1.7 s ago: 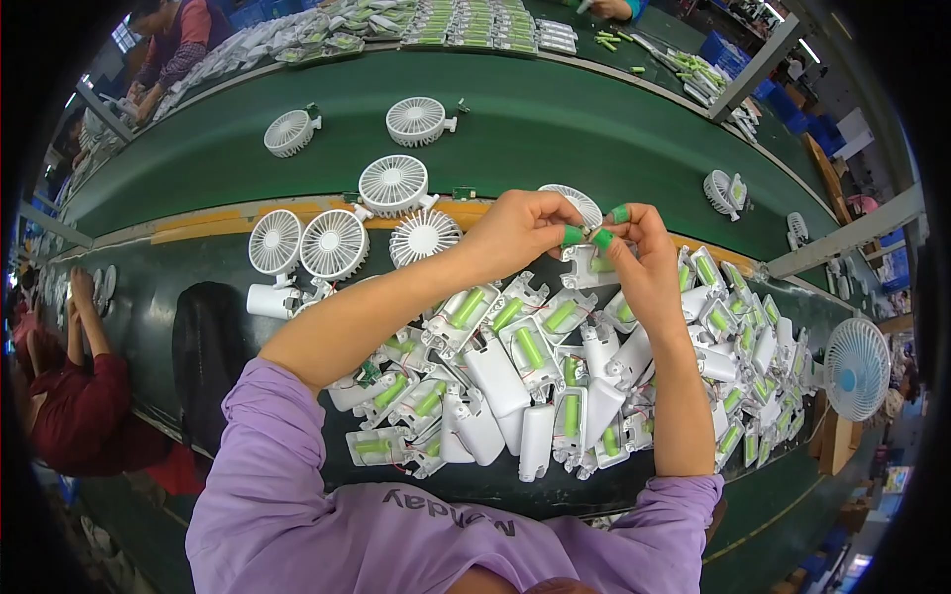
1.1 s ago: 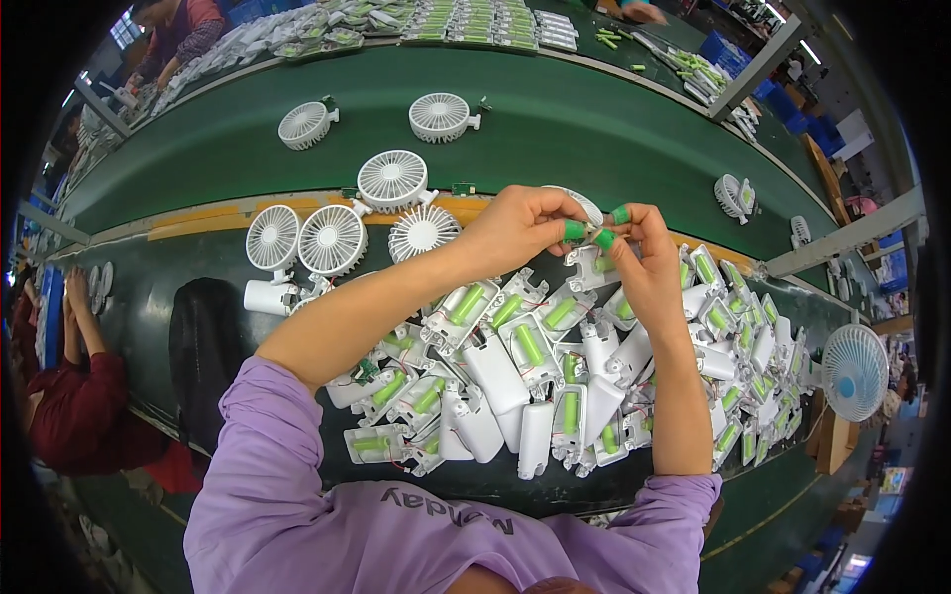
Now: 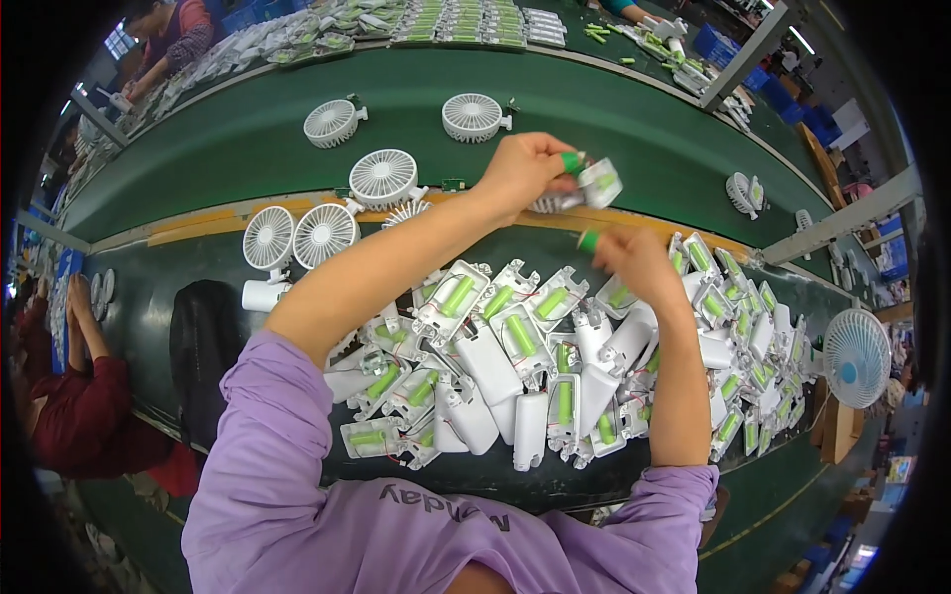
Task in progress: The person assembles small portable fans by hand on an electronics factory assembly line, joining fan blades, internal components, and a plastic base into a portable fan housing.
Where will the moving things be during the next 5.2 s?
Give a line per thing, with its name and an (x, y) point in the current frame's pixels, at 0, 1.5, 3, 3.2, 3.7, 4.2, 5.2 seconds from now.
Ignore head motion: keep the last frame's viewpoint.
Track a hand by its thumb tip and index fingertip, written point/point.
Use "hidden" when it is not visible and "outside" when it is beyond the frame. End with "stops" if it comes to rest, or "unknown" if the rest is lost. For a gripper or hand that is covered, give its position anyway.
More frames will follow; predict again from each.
white round fan head: (553, 196) (770, 205) stops
white fan handle shell with green battery: (599, 184) (772, 190) stops
white round fan head: (473, 116) (450, 147) (525, 169) (526, 172) (530, 177) (533, 183) (580, 176)
white fan handle shell with green battery: (554, 298) (594, 217) (567, 244) (564, 246) (561, 249) (565, 250) (629, 162)
left hand: (574, 156)/(577, 157) (494, 190)/(509, 177) (528, 212)/(550, 197) (535, 213)/(553, 201) (540, 224)/(557, 219) (546, 221)/(562, 220) (580, 139)/(585, 139)
right hand: (602, 237)/(601, 241) (573, 252)/(571, 244) (580, 230)/(576, 210) (581, 232)/(573, 214) (578, 232)/(582, 211) (580, 231)/(587, 210) (547, 268)/(554, 270)

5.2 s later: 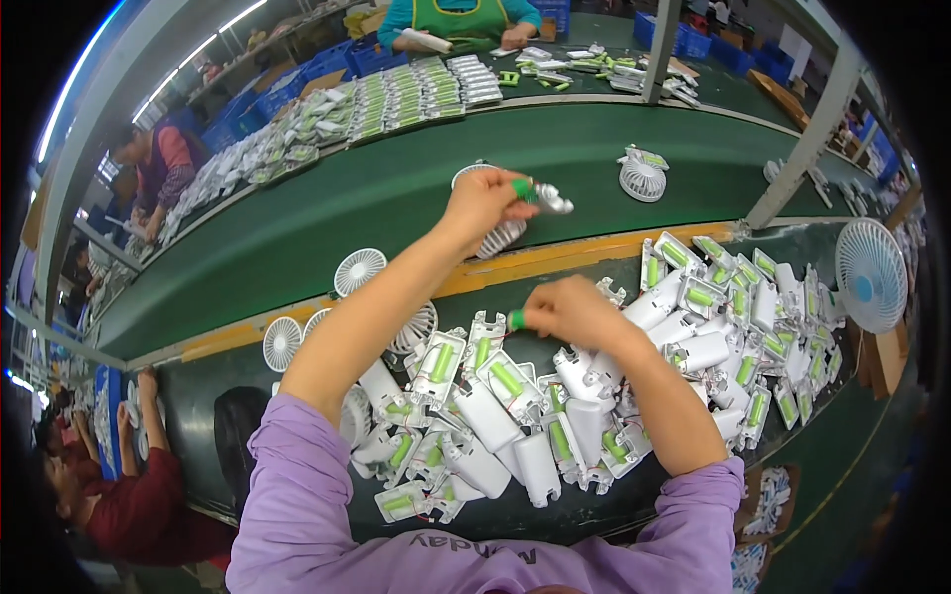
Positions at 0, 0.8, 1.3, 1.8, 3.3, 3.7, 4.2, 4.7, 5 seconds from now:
white round fan head: (499, 232) (652, 195) stops
white fan handle shell with green battery: (550, 198) (631, 173) stops
white round fan head: (468, 177) (448, 212) (455, 236) (476, 237) (498, 247) stops
white fan handle shell with green battery: (484, 345) (484, 345) (507, 313) (532, 298) (525, 314) (522, 306) (522, 314) stops
left hand: (524, 186)/(530, 183) (500, 223)/(496, 212) (481, 271)/(484, 257) (497, 281)/(506, 258) (506, 295)/(515, 283) (501, 287)/(512, 277) (503, 293)/(513, 282) stops
right hand: (525, 316)/(536, 314) (517, 329)/(509, 321) (527, 294)/(516, 281) (544, 271)/(530, 257) (532, 287)/(530, 269) (536, 285)/(528, 274) (533, 293)/(531, 269) stops

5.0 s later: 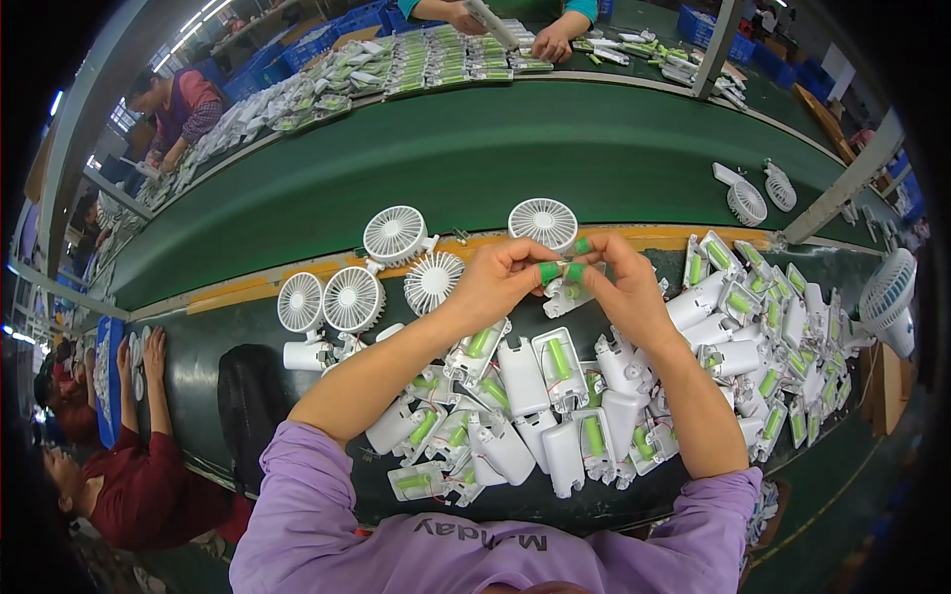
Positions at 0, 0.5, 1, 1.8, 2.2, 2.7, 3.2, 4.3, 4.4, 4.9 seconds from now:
left hand: (551, 269)/(559, 263) (547, 280)/(556, 275) (544, 277)/(557, 275) (546, 273)/(553, 269) (547, 280)/(556, 277) (544, 269)/(551, 267) (516, 230)/(523, 226) (534, 257)/(542, 253) (536, 260)/(544, 256) (538, 268)/(548, 261)
right hand: (580, 273)/(582, 247) (580, 281)/(580, 253) (574, 279)/(576, 250) (576, 278)/(571, 264) (576, 278)/(572, 268) (577, 278)/(572, 267) (577, 285)/(576, 261) (578, 275)/(575, 263) (577, 276)/(574, 264) (574, 280)/(570, 271)

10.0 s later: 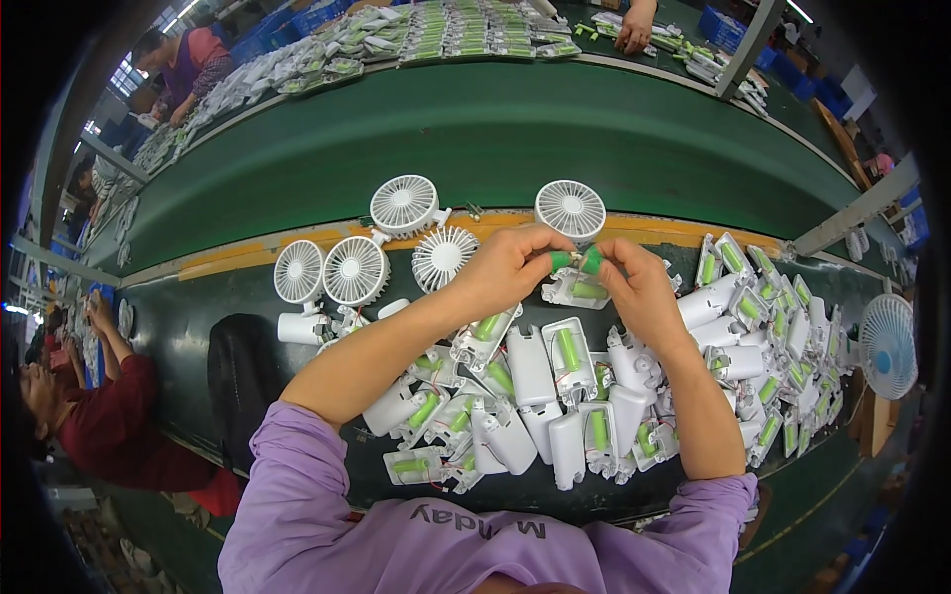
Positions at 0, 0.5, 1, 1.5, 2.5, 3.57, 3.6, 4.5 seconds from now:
white round fan head: (569, 211) (571, 211) (571, 210) (570, 215) (567, 225) stops
white fan handle shell with green battery: (578, 290) (581, 290) (579, 294) (572, 299) (572, 302) (574, 310) (574, 310) (575, 302)
left hand: (551, 261)/(570, 255) (553, 263)/(572, 257) (552, 268)/(569, 265) (554, 274)/(569, 273) (559, 268)/(572, 265) (563, 281)/(571, 280) (563, 281)/(572, 280) (562, 267)/(575, 260)
right hand: (600, 267)/(599, 257) (601, 265)/(599, 255) (598, 273)/(601, 263) (596, 278)/(598, 273) (593, 277)/(589, 273) (590, 281)/(596, 285) (589, 281)/(595, 284) (594, 270)/(589, 270)

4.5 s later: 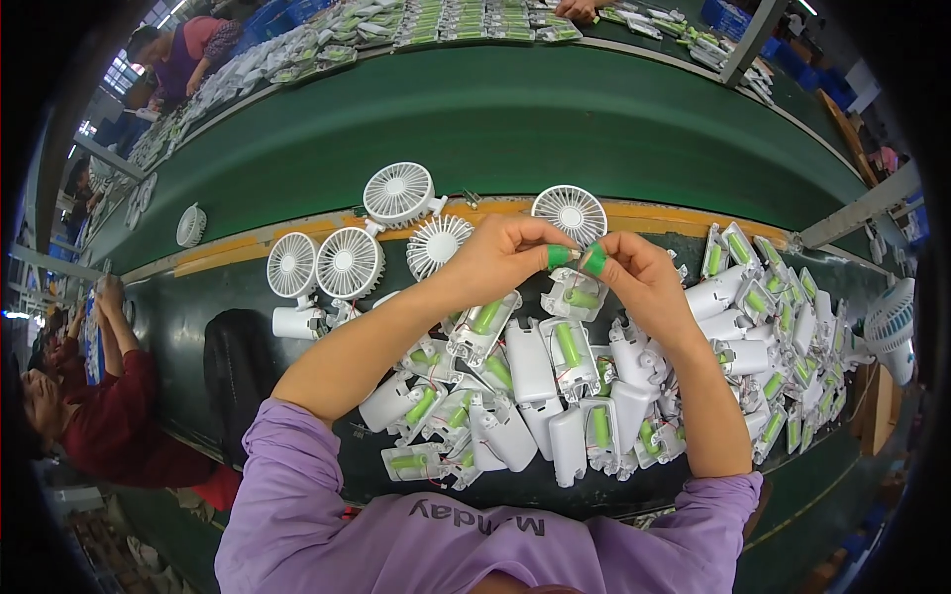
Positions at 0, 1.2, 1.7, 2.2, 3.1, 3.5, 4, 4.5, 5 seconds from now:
white round fan head: (569, 217) (485, 163) stops
white fan handle shell with green battery: (575, 296) (408, 127) stops
white round fan head: (398, 193) (398, 193) (398, 193) (373, 185) (398, 213) (422, 207) (499, 342) (535, 379) (514, 412)
white fan handle shell with green battery: hidden (670, 271) (670, 271) (670, 271) (670, 271) (594, 276) (579, 340) (630, 336) (609, 377)
left hand: (561, 256)/(575, 249) (459, 158)/(465, 145) (465, 166)/(474, 160) (416, 185)/(423, 173) (409, 167)/(415, 138) (413, 181)/(423, 154) (524, 280)/(532, 253) (550, 322)/(561, 299) (544, 363)/(568, 346)

